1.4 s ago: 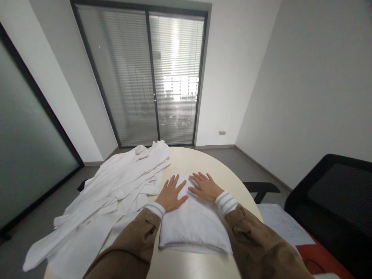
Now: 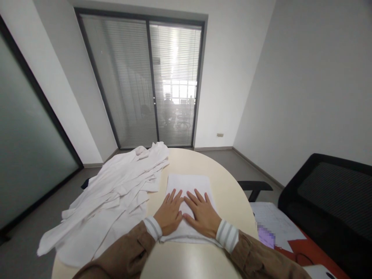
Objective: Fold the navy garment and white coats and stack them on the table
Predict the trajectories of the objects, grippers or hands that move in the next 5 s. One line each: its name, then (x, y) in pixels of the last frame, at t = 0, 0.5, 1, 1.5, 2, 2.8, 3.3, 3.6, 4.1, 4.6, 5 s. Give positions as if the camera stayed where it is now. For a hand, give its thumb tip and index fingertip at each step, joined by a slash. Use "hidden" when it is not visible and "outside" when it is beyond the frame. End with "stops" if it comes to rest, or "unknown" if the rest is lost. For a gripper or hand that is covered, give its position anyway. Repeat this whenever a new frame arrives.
left hand: (179, 214)/(185, 199) (184, 226)/(185, 204) (183, 219)/(183, 208) (174, 190)/(169, 176) (174, 186)/(165, 174) (175, 193)/(175, 180) (175, 197)/(178, 182) (173, 192)/(174, 190) (173, 188)/(175, 185) (170, 183)/(169, 184) (166, 189)/(168, 184)
right hand: (184, 216)/(183, 197) (183, 237)/(181, 203) (195, 208)/(191, 200) (205, 179)/(208, 169) (209, 178)/(209, 171) (204, 190)/(202, 181) (205, 191)/(202, 184) (205, 191)/(202, 185) (206, 190)/(204, 186) (210, 182)/(207, 181) (192, 210)/(185, 200)

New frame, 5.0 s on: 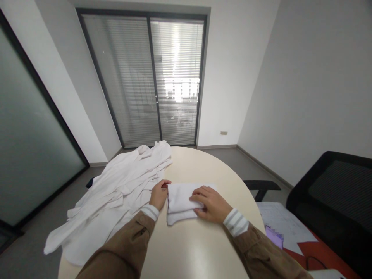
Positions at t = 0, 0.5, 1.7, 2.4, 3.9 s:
folded white coat: (193, 201) (191, 203) (191, 200) (192, 200) (213, 164)
left hand: (169, 189)/(171, 184) (169, 190)/(172, 189) (179, 213)/(192, 205) (183, 207)/(185, 191) (185, 210)/(184, 195)
right hand: (196, 211)/(189, 200) (195, 216)/(189, 211) (196, 208)/(190, 196) (188, 221)/(186, 193) (206, 166)/(208, 161)

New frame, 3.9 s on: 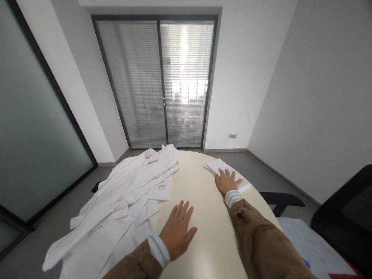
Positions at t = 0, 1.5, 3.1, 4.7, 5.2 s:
folded white coat: (226, 174) (234, 177) stops
long-sleeved white coat: (121, 200) (127, 200) (148, 203) (188, 220) (186, 218)
left hand: (195, 229)/(194, 209) (164, 190)/(170, 179) (180, 194)/(181, 192) (174, 163)/(178, 160) (167, 176)/(168, 167)
right hand: (218, 175)/(220, 169) (210, 196)/(209, 188) (204, 198)/(206, 183) (225, 193)/(218, 191) (223, 188)/(218, 182)

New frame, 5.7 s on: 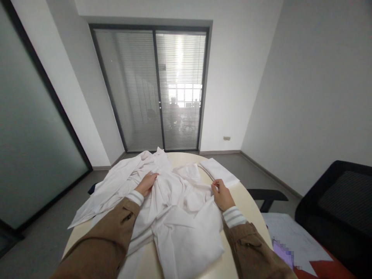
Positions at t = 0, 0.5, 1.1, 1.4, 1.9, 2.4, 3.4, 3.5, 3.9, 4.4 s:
long-sleeved white coat: (179, 211) (179, 207) (175, 205) (177, 206) (174, 212) (170, 206) (174, 194) stops
left hand: (163, 173)/(162, 168) (158, 163)/(155, 160) (151, 178)/(152, 168) (157, 179)/(148, 170) (152, 193)/(157, 183) (148, 184)/(144, 172) (167, 194)/(169, 196) (167, 195)/(169, 194) (168, 196)/(170, 195) (167, 194)/(169, 192)
right hand: (213, 184)/(212, 183) (213, 180)/(207, 173) (199, 169)/(191, 160) (205, 173)/(203, 168) (207, 211)/(202, 201) (195, 218)/(191, 215) (190, 216)/(180, 207) (192, 210)/(182, 200) (184, 210)/(181, 205) (193, 198)/(190, 197)

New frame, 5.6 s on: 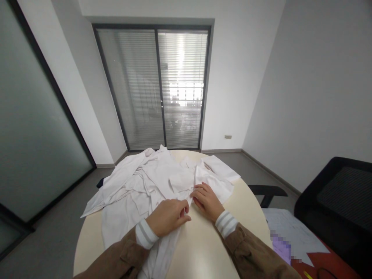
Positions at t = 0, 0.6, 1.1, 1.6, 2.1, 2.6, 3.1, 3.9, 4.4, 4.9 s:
long-sleeved white coat: (174, 194) (181, 216) (183, 217) (182, 217) (183, 211) (185, 206) (185, 197) (184, 204) (184, 209) (187, 214)
left hand: (188, 215)/(186, 212) (162, 213)/(163, 208) (161, 208)/(164, 194) (150, 188)/(146, 178) (159, 165)/(159, 162) (163, 165)/(160, 164) (159, 154)/(158, 151) (152, 166)/(156, 167) (155, 177)/(146, 163) (152, 182)/(152, 171)
right hand: (196, 198)/(190, 198) (217, 206)/(219, 213) (207, 200)/(209, 178) unknown

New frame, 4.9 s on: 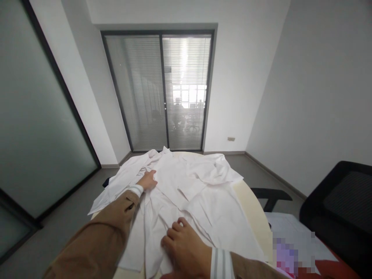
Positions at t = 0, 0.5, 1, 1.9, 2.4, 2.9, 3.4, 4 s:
long-sleeved white coat: (189, 215) (187, 216) (187, 216) (190, 213) (188, 211) (188, 209) (188, 210) (189, 206)
left hand: (156, 182)/(155, 172) (147, 181)/(154, 174) (157, 184)/(158, 177) (177, 176)/(180, 175) (167, 187)/(172, 187) (151, 185)/(155, 186) (158, 188)/(158, 183) (166, 189)/(166, 181)
right hand: outside/(167, 250) outside/(133, 278) (202, 210)/(203, 207) (228, 185)/(233, 174) (233, 180)/(234, 174) (231, 179)/(232, 172) (229, 177)/(227, 168) (228, 179)/(218, 171)

